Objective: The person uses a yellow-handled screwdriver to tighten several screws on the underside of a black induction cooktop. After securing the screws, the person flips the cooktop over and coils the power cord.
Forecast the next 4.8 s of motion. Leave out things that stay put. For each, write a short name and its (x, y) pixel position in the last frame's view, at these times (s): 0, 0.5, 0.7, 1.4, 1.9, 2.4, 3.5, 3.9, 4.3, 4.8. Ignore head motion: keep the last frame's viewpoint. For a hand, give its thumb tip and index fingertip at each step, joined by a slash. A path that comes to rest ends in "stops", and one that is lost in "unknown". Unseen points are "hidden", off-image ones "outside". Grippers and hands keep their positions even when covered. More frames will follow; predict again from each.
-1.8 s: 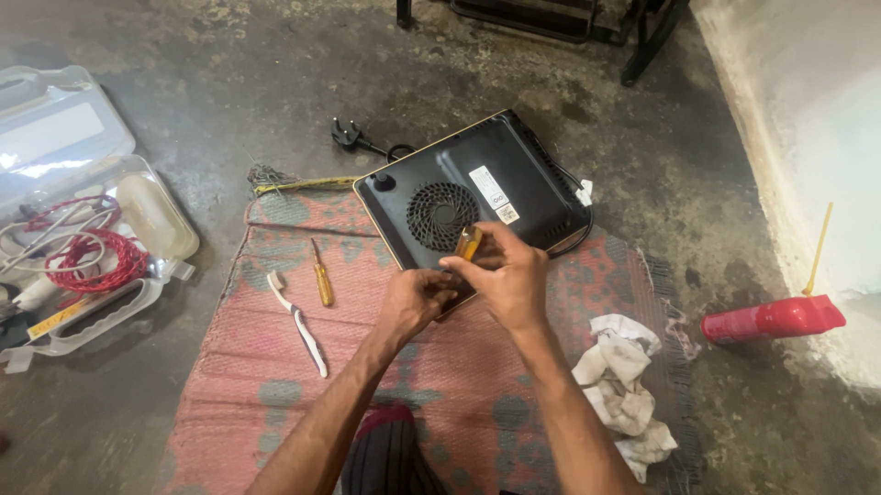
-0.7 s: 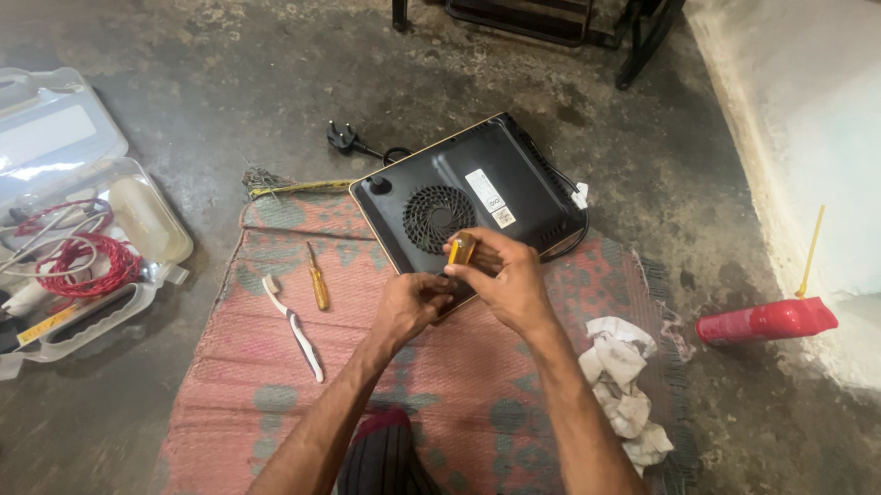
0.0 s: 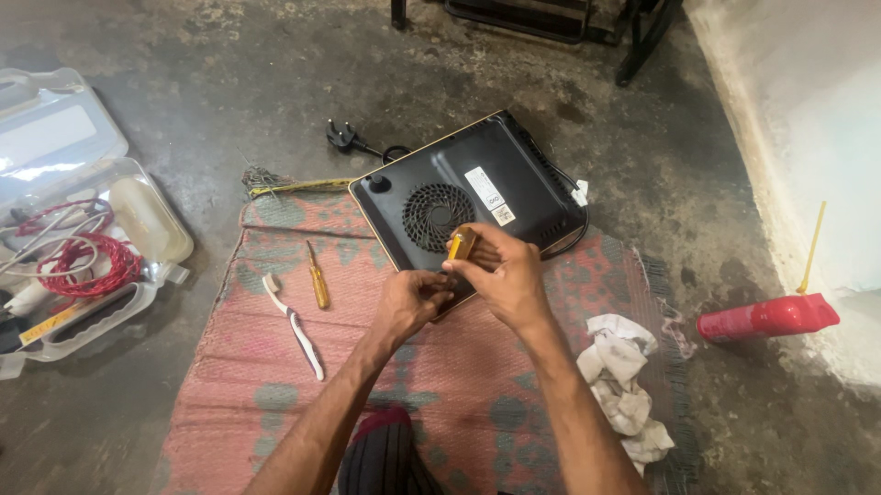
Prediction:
right hand: (448, 265)/(456, 234) (447, 270)/(443, 235) (446, 262)/(464, 241) (443, 264)/(451, 255) (439, 270)/(443, 248) (440, 277)/(439, 253) (433, 282)/(450, 248) (440, 268)/(454, 246) (441, 274)/(441, 229) (439, 276)/(453, 238)

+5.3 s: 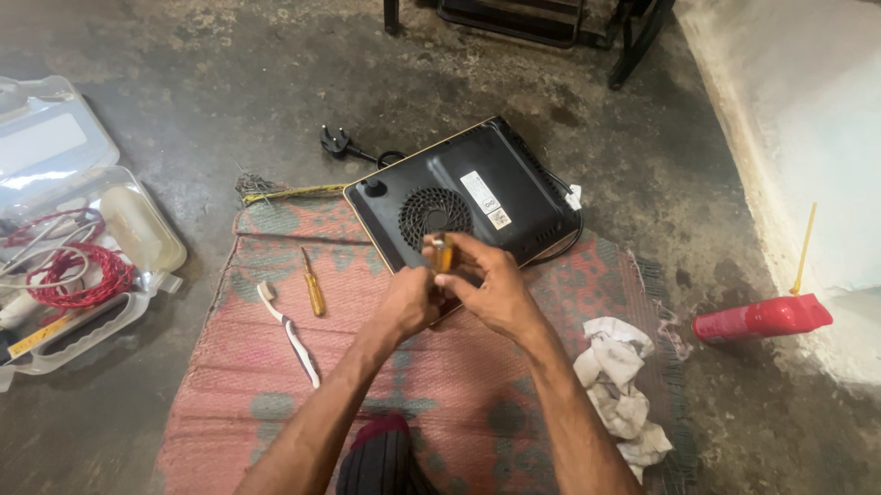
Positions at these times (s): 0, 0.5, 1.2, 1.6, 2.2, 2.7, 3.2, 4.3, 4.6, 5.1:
large yellow-handled screwdriver: (443, 263) (461, 265) (461, 262) (464, 262) (464, 265) (461, 262) (449, 231) (447, 266) (453, 260) (454, 262)
left hand: (438, 298)/(437, 297) (440, 301)/(444, 289) (444, 300)/(451, 289) (446, 298)/(449, 288) (443, 302)/(446, 292) (445, 301)/(446, 290) (439, 279)/(447, 265) (442, 304)/(440, 298) (445, 303)/(448, 291) (444, 302)/(448, 289)
right hand: (439, 284)/(430, 239) (438, 272)/(463, 246) (441, 275)/(456, 240) (447, 276)/(461, 244) (440, 288)/(452, 241) (441, 278)/(444, 236) (441, 240)/(446, 201) (424, 285)/(435, 236) (437, 271)/(448, 243) (437, 274)/(444, 247)

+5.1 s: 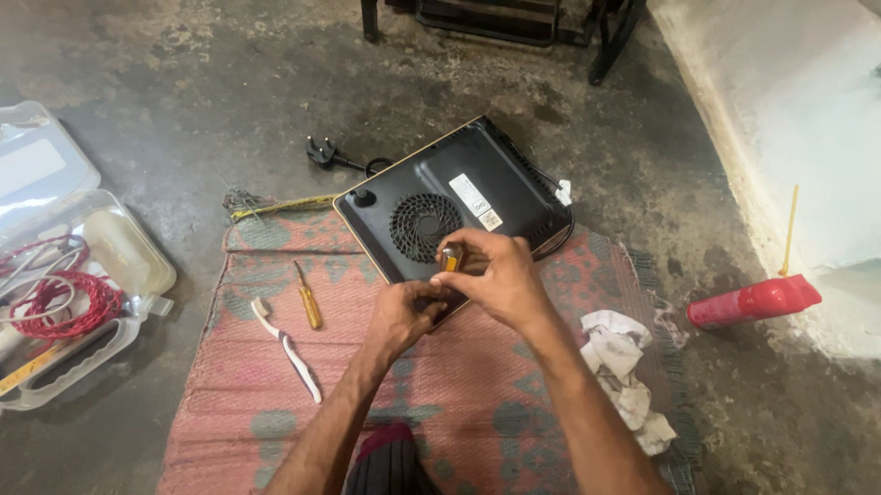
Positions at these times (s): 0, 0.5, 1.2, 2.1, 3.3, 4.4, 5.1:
large yellow-handled screwdriver: (450, 265) (449, 264) (449, 268) (448, 263) (480, 213) (438, 279) (419, 299)
black induction cooktop: (454, 214) (454, 214) (454, 214) (454, 214) (453, 214) (473, 261) (470, 262)
left hand: (442, 305)/(445, 292) (441, 305)/(446, 290) (441, 308)/(444, 295) (439, 307)/(441, 294) (364, 221)/(351, 192) (415, 349)/(407, 330) (395, 339)/(413, 321)
right hand: (434, 278)/(439, 251) (440, 280)/(441, 247) (437, 276)/(443, 248) (435, 279)/(433, 242) (477, 213)/(483, 203) (430, 286)/(434, 271) (405, 313)/(417, 286)

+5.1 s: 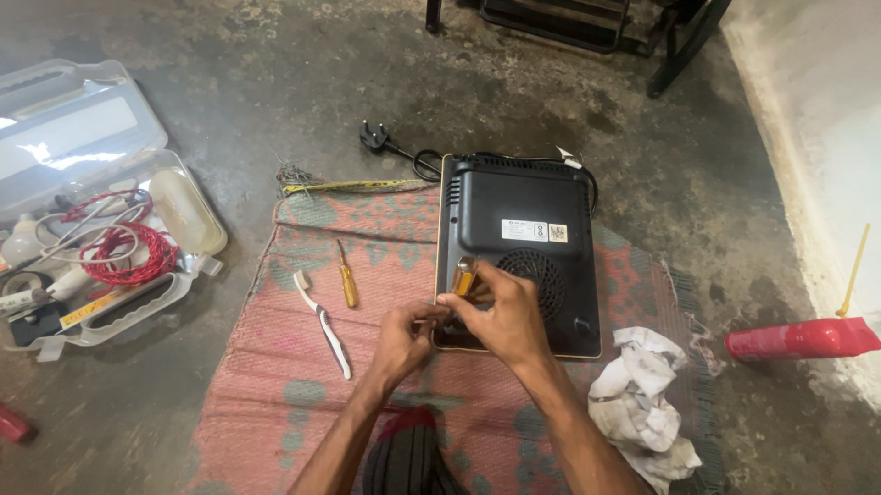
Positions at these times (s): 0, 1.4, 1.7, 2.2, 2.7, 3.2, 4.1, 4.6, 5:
large yellow-handled screwdriver: (461, 289) (454, 289) (465, 281) (464, 283) (452, 291) (447, 294) (463, 295) (441, 301) (453, 306)
right hand: (446, 300)/(460, 275) (443, 299)/(433, 271) (444, 282)/(456, 258) (441, 293)/(457, 272) (442, 304)/(448, 269) (449, 306)/(440, 282) (437, 308)/(453, 285) (437, 314)/(430, 297) (430, 330)/(430, 290)

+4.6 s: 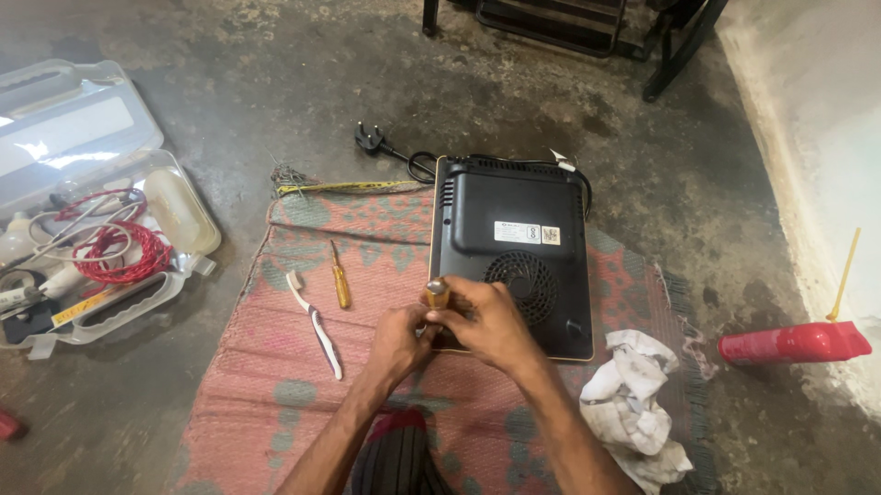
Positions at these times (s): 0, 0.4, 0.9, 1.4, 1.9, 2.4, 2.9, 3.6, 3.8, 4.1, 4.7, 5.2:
large yellow-handled screwdriver: (436, 301) (448, 306) (442, 298) (467, 240) (459, 166) (450, 178) (461, 171) (453, 166) (463, 164) (452, 165) (468, 168) (464, 176)
left hand: (434, 325)/(437, 321) (435, 327)/(441, 319) (433, 327)/(441, 317) (435, 280)/(443, 273) (449, 221)/(450, 212) (448, 225)/(449, 216) (446, 225)/(450, 215) (434, 223)/(448, 217) (450, 223)/(453, 213) (446, 220)/(452, 217) (444, 221)/(452, 214) (437, 226)/(448, 214)
right hand: (432, 315)/(425, 297) (425, 331)/(425, 290) (439, 309)/(433, 294) (465, 240)/(471, 217) (457, 174)/(461, 157) (440, 184)/(456, 173) (445, 178)/(459, 167) (442, 174)/(461, 155) (447, 169)/(470, 155) (444, 182)/(450, 157) (452, 179)/(452, 159) (436, 179)/(464, 174)

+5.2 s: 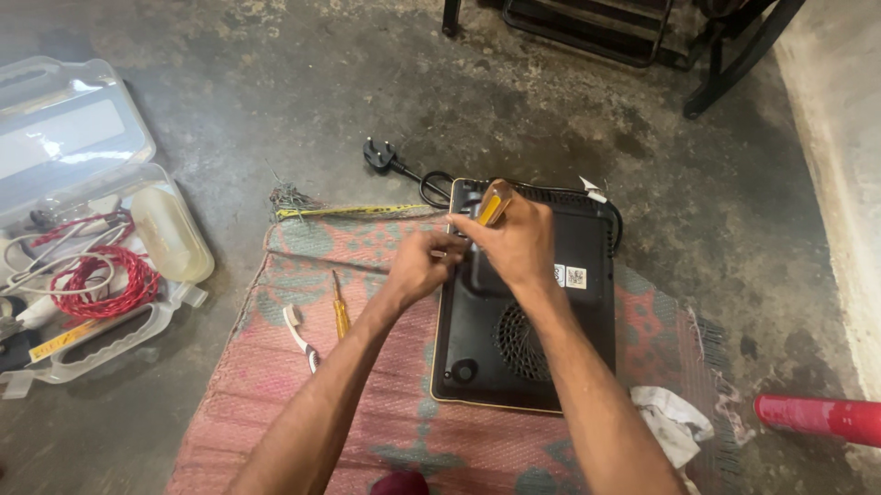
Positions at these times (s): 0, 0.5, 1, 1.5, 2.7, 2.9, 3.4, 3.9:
large yellow-handled screwdriver: (485, 219) (474, 207) (473, 206) (486, 207) (359, 306) (364, 303) (371, 313) (371, 313)
left hand: (451, 257)/(463, 244) (459, 252)/(466, 244) (459, 252)/(467, 242) (461, 255)/(466, 244) (369, 355)/(366, 338) (397, 328)/(383, 311) (454, 214)/(444, 213) (458, 195)/(452, 201)
right hand: (452, 218)/(484, 213) (465, 216)/(469, 190) (457, 221)/(474, 191) (460, 211)/(487, 199) (380, 335)/(380, 305) (417, 319)/(423, 287) (566, 236)/(570, 212) (606, 218)/(602, 202)

